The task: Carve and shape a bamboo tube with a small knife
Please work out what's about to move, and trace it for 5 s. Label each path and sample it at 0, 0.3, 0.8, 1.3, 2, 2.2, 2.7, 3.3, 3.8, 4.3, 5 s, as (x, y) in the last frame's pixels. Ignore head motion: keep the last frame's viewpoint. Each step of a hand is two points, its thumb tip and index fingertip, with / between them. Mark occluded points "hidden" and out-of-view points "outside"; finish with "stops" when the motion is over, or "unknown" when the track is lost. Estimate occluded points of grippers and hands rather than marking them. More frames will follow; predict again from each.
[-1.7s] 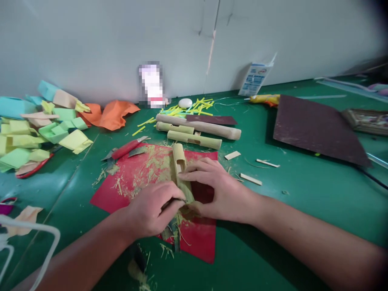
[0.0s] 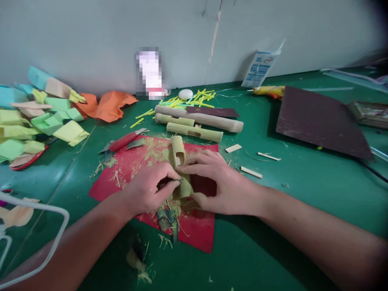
small dark knife blade: (173, 179) (174, 179) (174, 179) (174, 179) (174, 178) (173, 178) (176, 184) (173, 188) (182, 184) (172, 195) (174, 198)
left hand: (176, 182)/(177, 182) (177, 182)/(179, 182) (177, 182)/(178, 182) (176, 181)/(179, 181) (176, 180)/(178, 179) (175, 181)/(178, 178) (178, 187)/(181, 184) (178, 187)/(180, 188) (179, 187)/(179, 190) (180, 189)/(180, 193) (180, 192)/(178, 199)
right hand: (199, 192)/(175, 172) (201, 191)/(175, 172) (196, 194)/(175, 172) (192, 196)/(176, 172) (191, 199)/(178, 166) (192, 196)/(178, 173) (190, 202)/(178, 166) (190, 199)/(174, 154) (192, 197)/(170, 158) (189, 199)/(168, 159) (187, 200)/(167, 161)

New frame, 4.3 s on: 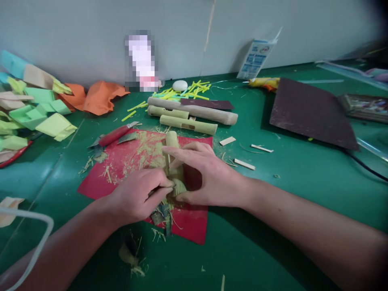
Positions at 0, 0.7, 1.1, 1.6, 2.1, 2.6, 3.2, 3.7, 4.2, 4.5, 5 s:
small dark knife blade: (166, 188) (168, 190) (179, 181) (170, 191) (184, 177) (166, 187) (164, 185) (171, 172) (171, 175) (171, 175) (169, 170)
left hand: (174, 181)/(175, 185) (174, 185)/(172, 191) (175, 185)/(174, 190) (175, 186)/(172, 193) (176, 183)/(173, 188) (174, 182)/(171, 187) (169, 179)/(168, 184) (170, 173)/(172, 175) (171, 177)/(174, 174) (171, 178)/(175, 175) (171, 173)/(173, 168)
right hand: (183, 191)/(161, 150) (182, 192)/(160, 153) (180, 192)/(161, 153) (179, 193)/(161, 154) (179, 191)/(161, 154) (181, 193)/(161, 149) (183, 191)/(162, 149) (184, 194)/(167, 145) (192, 191)/(166, 150) (191, 192)/(168, 149) (185, 197)/(170, 147)

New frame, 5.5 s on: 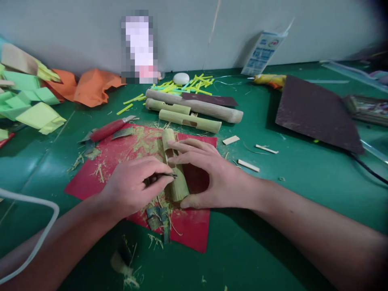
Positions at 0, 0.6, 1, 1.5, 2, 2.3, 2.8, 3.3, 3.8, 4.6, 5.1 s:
small dark knife blade: (167, 175) (171, 172) (173, 171) (163, 179) (170, 172) (174, 170) (164, 171) (161, 176) (178, 171) (167, 195) (179, 189)
left hand: (170, 176)/(172, 174) (170, 174)/(170, 178) (171, 174)/(170, 181) (169, 174)/(170, 179) (168, 173)/(167, 178) (170, 172)/(167, 178) (168, 171)/(166, 176) (168, 173)/(167, 178) (172, 174)/(170, 180) (173, 187)/(171, 194) (174, 193)/(170, 198)
right hand: (183, 205)/(169, 163) (182, 202)/(169, 161) (181, 199)/(165, 162) (181, 200)/(164, 164) (181, 198)/(163, 159) (180, 198)/(162, 159) (180, 198)/(162, 150) (180, 200)/(162, 148) (181, 196)/(162, 146) (178, 199)/(163, 149) (179, 195)/(162, 150)

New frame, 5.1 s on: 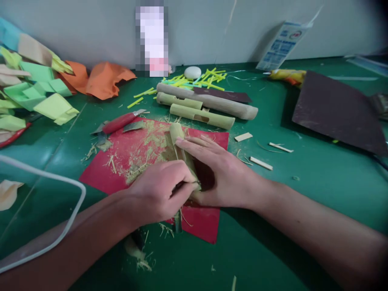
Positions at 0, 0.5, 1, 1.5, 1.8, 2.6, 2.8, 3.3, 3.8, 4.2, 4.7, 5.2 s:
small dark knife blade: (190, 183) (175, 191) (193, 180) (176, 188) (176, 187) (173, 182) (182, 180) (184, 181) (177, 183) (172, 182) (186, 173) (178, 187)
left hand: (185, 186)/(181, 191) (181, 184)/(180, 191) (186, 185)/(183, 190) (184, 182)/(182, 189) (184, 182)/(181, 189) (180, 179)/(176, 185) (183, 182)/(178, 188) (184, 182)/(180, 188) (181, 180)/(179, 187) (179, 176)/(176, 182) (182, 177)/(178, 183) (183, 182)/(181, 189)
right hand: (190, 189)/(174, 144) (188, 193)/(171, 155) (188, 189)/(171, 155) (186, 192)/(171, 157) (186, 192)/(172, 157) (188, 191)/(173, 158) (189, 189)/(175, 157) (188, 188)/(175, 156) (188, 189)/(174, 157) stops

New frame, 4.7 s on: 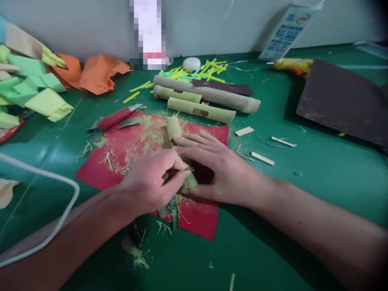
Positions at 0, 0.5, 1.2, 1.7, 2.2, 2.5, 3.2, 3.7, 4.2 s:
small dark knife blade: (183, 170) (174, 185) (182, 183) (176, 190) (188, 182) (179, 183) (178, 185) (186, 182) (170, 177)
left hand: (178, 174)/(175, 180) (180, 180)/(177, 186) (181, 184)/(176, 192) (180, 185)/(176, 192) (183, 185)/(179, 193) (181, 184)/(178, 192) (180, 184)/(178, 191) (183, 183)/(181, 190) (170, 177)/(173, 177)

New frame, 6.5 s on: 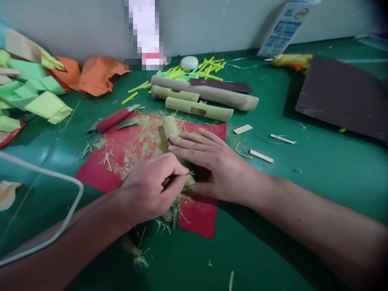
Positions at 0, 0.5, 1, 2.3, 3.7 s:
small dark knife blade: (184, 174) (163, 183) (176, 179) (188, 178) (170, 187)

